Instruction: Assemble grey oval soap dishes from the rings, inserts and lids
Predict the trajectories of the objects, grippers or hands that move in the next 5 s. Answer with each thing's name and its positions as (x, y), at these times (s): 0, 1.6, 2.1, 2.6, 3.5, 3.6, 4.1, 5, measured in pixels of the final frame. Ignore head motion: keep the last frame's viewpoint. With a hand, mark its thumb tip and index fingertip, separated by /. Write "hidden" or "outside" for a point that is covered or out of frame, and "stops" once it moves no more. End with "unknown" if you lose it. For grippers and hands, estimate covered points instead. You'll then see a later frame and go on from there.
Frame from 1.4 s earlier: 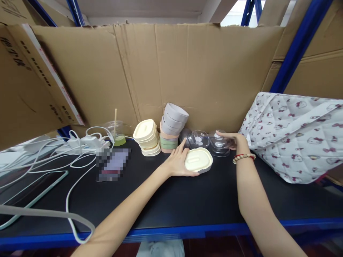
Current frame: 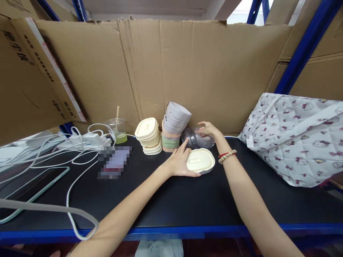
grey oval soap dish ring: (206, 171) hidden hidden (233, 83) (209, 94) (207, 93) (207, 87) (184, 99)
cream oval insert: (200, 160) (163, 125) (122, 108) (141, 118) (147, 128) stops
left hand: (200, 178)/(193, 153) (158, 128)/(175, 117) (118, 105)/(126, 105) (136, 118)/(133, 115) (138, 128)/(138, 124) stops

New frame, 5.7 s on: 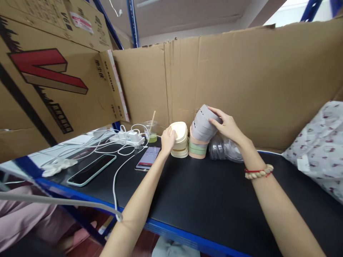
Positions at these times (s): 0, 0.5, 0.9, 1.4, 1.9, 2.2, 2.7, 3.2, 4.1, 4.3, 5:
grey oval soap dish ring: (208, 116) (211, 118) (211, 117) (212, 118) (210, 99) (183, 171) (181, 173) (183, 172) (191, 157) (194, 162) (196, 176)
cream oval insert: (178, 131) (176, 131) (176, 132) (177, 129) (177, 127) (176, 129) (173, 117) (207, 151) (210, 153) (209, 157) (197, 172)
left hand: (172, 131)/(172, 127) (169, 130)/(171, 128) (170, 130)/(172, 130) (187, 148)/(181, 131) (180, 138)/(180, 131) (173, 139)/(175, 134) (172, 133)/(173, 131) (181, 165)/(172, 164) (184, 140)/(185, 141) (187, 146)/(188, 143) (200, 158)/(198, 158)
right hand: (208, 121)/(205, 108) (210, 122)/(209, 114) (207, 125)/(211, 117) (209, 123)/(212, 115) (201, 124)/(202, 110) (183, 191)/(177, 175) (186, 157)/(184, 149) (205, 159)/(209, 147) (208, 155)/(205, 148) (206, 156)/(198, 152) (198, 166)/(199, 158)

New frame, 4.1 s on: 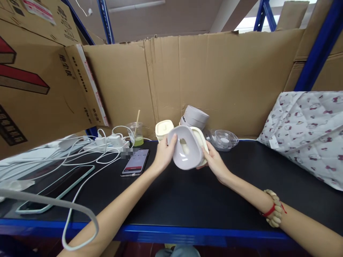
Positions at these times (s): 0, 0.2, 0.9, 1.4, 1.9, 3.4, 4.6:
grey oval soap dish ring: (185, 148) (188, 152) (193, 165) (194, 165) (197, 159) (194, 166) (190, 167)
cream oval insert: (202, 143) (201, 146) (192, 163) (192, 161) (196, 157) (191, 160) (189, 162)
clear oval lid: (225, 139) (225, 139) (225, 139) (225, 139) (225, 139) (195, 160) (191, 162)
left hand: (175, 133)/(176, 135) (179, 139)/(179, 137) (193, 147)/(191, 149) (185, 150)/(192, 152) (188, 154)/(191, 153) (185, 144)/(190, 147) (182, 144)/(189, 148)
right hand: (200, 144)/(196, 140) (199, 144)/(190, 144) (193, 155)/(191, 149) (215, 138)/(212, 139) (220, 144)/(219, 144) (195, 150)/(193, 145) (189, 156)/(188, 152)

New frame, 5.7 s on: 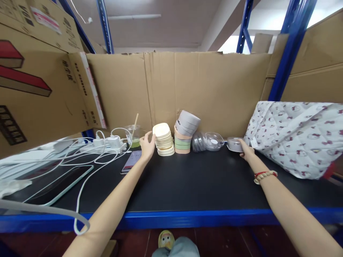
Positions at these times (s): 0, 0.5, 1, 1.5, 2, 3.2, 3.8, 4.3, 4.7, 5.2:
grey oval soap dish ring: (189, 119) (189, 119) (186, 119) (194, 117) (187, 121) (166, 167) stops
cream oval insert: (161, 130) (159, 129) (154, 132) (156, 129) (159, 132) (171, 132) (185, 131) (184, 129) (184, 131) (185, 131)
small bunch of cream oval inserts: (162, 136) (162, 136) (160, 138) (161, 136) (162, 137) (161, 139) (157, 126) (161, 132) (158, 130) (163, 132)
left hand: (154, 135)/(152, 132) (155, 135)/(154, 137) (151, 138)/(150, 138) (155, 135)/(153, 134) (159, 132)/(154, 129) (164, 130)/(165, 125) (158, 129)/(145, 119) (161, 130)/(153, 125) (165, 135)/(159, 130) (160, 134)/(160, 134)
right hand: (235, 140)/(242, 146) (220, 138)/(232, 130) (185, 121)/(188, 116) (191, 124)/(193, 121) (188, 133)/(189, 126) (175, 141)/(184, 133) (193, 134)/(194, 127) stops

